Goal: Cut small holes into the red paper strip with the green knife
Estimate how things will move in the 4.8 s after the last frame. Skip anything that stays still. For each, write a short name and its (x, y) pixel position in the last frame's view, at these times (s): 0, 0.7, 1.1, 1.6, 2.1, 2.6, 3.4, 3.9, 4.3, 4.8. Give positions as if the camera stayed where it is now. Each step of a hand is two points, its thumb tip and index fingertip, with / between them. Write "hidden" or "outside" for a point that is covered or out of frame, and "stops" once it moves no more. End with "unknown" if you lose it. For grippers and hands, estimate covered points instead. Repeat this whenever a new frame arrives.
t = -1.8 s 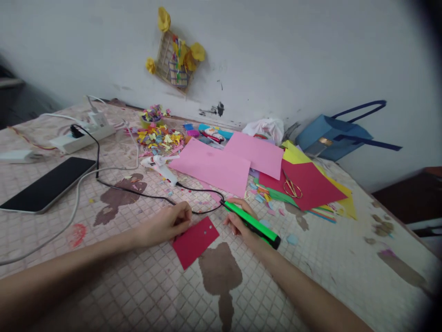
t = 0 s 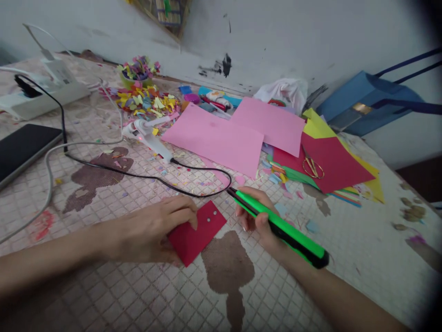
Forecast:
green utility knife: (280, 228) (281, 232) (275, 229) (292, 229) (272, 248) (268, 249) (267, 236) stops
left hand: (179, 255)/(194, 233) (184, 252)/(201, 230) (182, 265)/(194, 249) (192, 263)/(201, 269) (190, 275)/(206, 282) (191, 271)/(208, 273) (189, 269)/(216, 277) (190, 269)/(209, 274) (189, 268)/(206, 271) (189, 269)/(205, 271)
right hand: (260, 213)/(240, 191) (232, 220)/(229, 208) (232, 220)/(227, 210) (248, 211)/(242, 201) (224, 236)/(214, 223) (224, 235)/(214, 226) (223, 230)/(213, 225) (223, 231)/(212, 226) stops

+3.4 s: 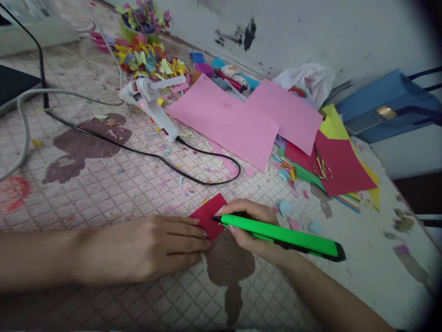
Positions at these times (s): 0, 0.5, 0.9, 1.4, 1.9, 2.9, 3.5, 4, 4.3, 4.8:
left hand: (193, 262)/(220, 272) (194, 262)/(210, 267) (194, 263)/(208, 264) (194, 263)/(206, 263) (195, 262)/(210, 262) (194, 261)/(211, 267) (195, 261)/(211, 264) (195, 263)/(211, 265) (197, 260)/(211, 262) (196, 263)/(208, 262)

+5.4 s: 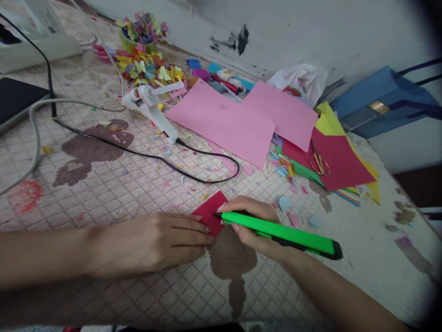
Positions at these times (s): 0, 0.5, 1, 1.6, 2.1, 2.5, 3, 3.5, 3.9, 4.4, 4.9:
green utility knife: (278, 232) (279, 235) (282, 236) (280, 237) (282, 235) (290, 240) (280, 226) (282, 234) (277, 242) (275, 240) (274, 238)
left hand: (197, 256)/(209, 258) (198, 254)/(211, 256) (198, 257)/(210, 259) (198, 255)/(210, 257) (197, 256)/(208, 258) (196, 253)/(214, 255) (199, 260)/(210, 261) (206, 274)/(211, 260) (200, 280)/(206, 270) (199, 274)/(206, 268) (199, 274)/(207, 267)
right hand: (234, 221)/(220, 215) (232, 222)/(218, 216) (235, 221)/(222, 216) (234, 220)/(221, 216) (235, 220)/(224, 214) (240, 220)/(230, 207) (234, 219)/(225, 209) (233, 222)/(223, 215) (231, 223)/(218, 213) (230, 226)/(216, 218) (229, 226)/(216, 218)

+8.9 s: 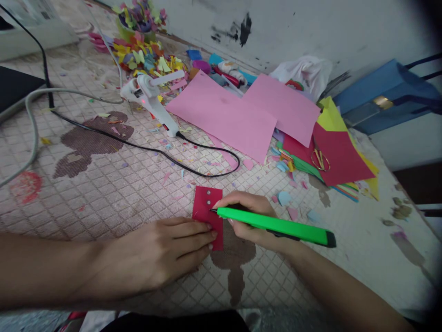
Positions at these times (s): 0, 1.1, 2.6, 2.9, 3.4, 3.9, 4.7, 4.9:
small red paper strip: (208, 218) (208, 218) (208, 224) (209, 226) (208, 230) (207, 232) stops
green utility knife: (274, 226) (274, 225) (275, 215) (274, 212) (278, 216) (283, 233) (275, 237) (275, 237)
left hand: (199, 261)/(209, 257) (199, 259)/(212, 256) (197, 227)/(206, 198) (195, 232)/(220, 202) (197, 235)/(225, 205) (196, 243)/(215, 211) (199, 240)/(213, 217) (198, 238)/(212, 217)
right hand: (230, 216)/(216, 211) (231, 216)/(218, 211) (231, 215)/(223, 205) (233, 213)/(227, 202) (235, 217)/(226, 207) (233, 226)/(222, 221) (228, 231)/(214, 224) (229, 231)/(214, 225)

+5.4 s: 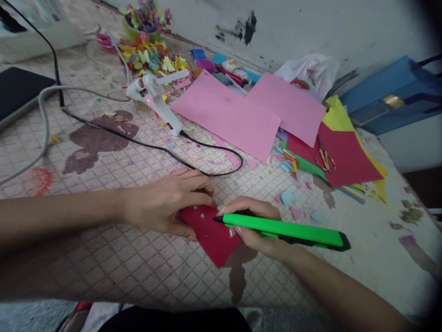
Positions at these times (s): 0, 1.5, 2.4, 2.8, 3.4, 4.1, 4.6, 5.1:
green utility knife: (282, 231) (284, 234) (279, 238) (289, 239) (283, 243) (282, 242) stops

